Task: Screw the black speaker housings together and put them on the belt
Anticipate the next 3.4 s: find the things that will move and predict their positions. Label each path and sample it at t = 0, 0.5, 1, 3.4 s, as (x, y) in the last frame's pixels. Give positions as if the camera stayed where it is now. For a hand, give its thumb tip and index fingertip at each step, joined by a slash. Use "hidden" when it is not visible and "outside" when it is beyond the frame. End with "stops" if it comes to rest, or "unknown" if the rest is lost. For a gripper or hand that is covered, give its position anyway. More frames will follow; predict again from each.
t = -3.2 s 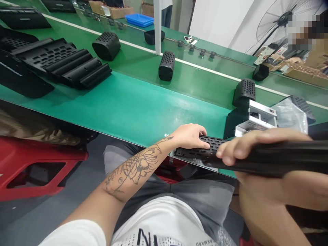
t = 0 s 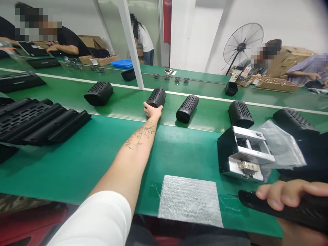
black perforated speaker housing: (156, 99) (164, 164) (189, 239) outside
left hand: (162, 107)/(145, 102) (151, 176)/(139, 146) (170, 217)/(168, 179) (173, 218)/(172, 183)

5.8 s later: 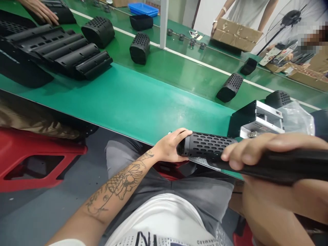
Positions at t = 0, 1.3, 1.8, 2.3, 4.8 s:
black electric screwdriver: hidden (322, 133) outside hidden (304, 169)
black perforated speaker housing: (208, 147) (197, 148) (206, 150) (201, 143) (205, 143)
left hand: (187, 158)/(193, 132) (190, 171)/(184, 151) (196, 175)/(220, 179) (206, 158)/(211, 134) (201, 157)/(213, 135)

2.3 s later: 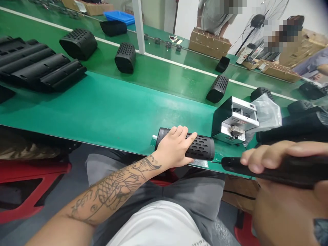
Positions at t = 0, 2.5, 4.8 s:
black electric screwdriver: hidden (262, 160) (247, 157)
black perforated speaker housing: (186, 144) (189, 144) (194, 146)
left hand: (192, 159)/(194, 134) (187, 159)/(196, 134) (178, 163)/(179, 132)

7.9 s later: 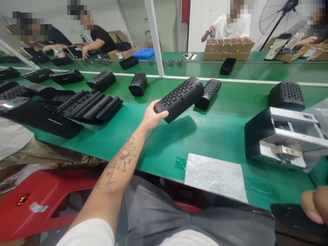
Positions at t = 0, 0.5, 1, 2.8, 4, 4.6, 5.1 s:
black electric screwdriver: hidden hidden outside outside hidden outside (282, 245)
black perforated speaker housing: (179, 99) (227, 193) (228, 197) (219, 203) (214, 205) (217, 208) (201, 220)
left hand: (171, 109)/(161, 101) (193, 187)/(199, 154) (193, 189)/(198, 155) (201, 193)/(195, 151) (203, 193)/(196, 156) (204, 192)/(197, 155) (205, 193)/(199, 154)

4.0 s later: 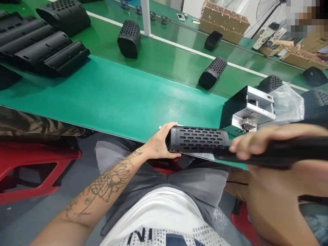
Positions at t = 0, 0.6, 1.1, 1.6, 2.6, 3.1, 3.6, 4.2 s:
black electric screwdriver: hidden (301, 121) (251, 145) (217, 138) (308, 103) (302, 124) (295, 152) (274, 142)
black perforated speaker housing: (198, 139) (199, 139) (200, 139) (199, 138) (192, 143) (202, 146) (190, 132) (190, 133)
left hand: (180, 155)/(178, 124) (181, 153)/(179, 123) (182, 155)/(181, 122) (185, 156)/(183, 123) (185, 174)/(175, 151) (200, 169)/(220, 170) (202, 148)/(197, 123) (202, 148)/(196, 125)

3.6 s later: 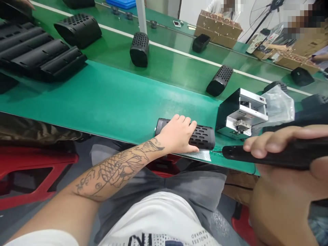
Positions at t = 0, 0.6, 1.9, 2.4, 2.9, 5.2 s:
black electric screwdriver: (282, 153) (261, 144) (290, 124) (291, 123) (253, 148) (202, 141)
black perforated speaker housing: (186, 135) (186, 136) (190, 138) (190, 137) (190, 138) (189, 142)
left hand: (198, 150)/(193, 126) (198, 150)/(192, 128) (197, 129)/(192, 124) (197, 128)/(187, 129) (198, 129)/(186, 131) (193, 140)/(195, 135)
right hand: (315, 158)/(296, 138) (260, 148)/(250, 137) (289, 115)/(289, 114) (293, 114)/(292, 116) (279, 162)/(258, 134) (192, 155)/(193, 130)

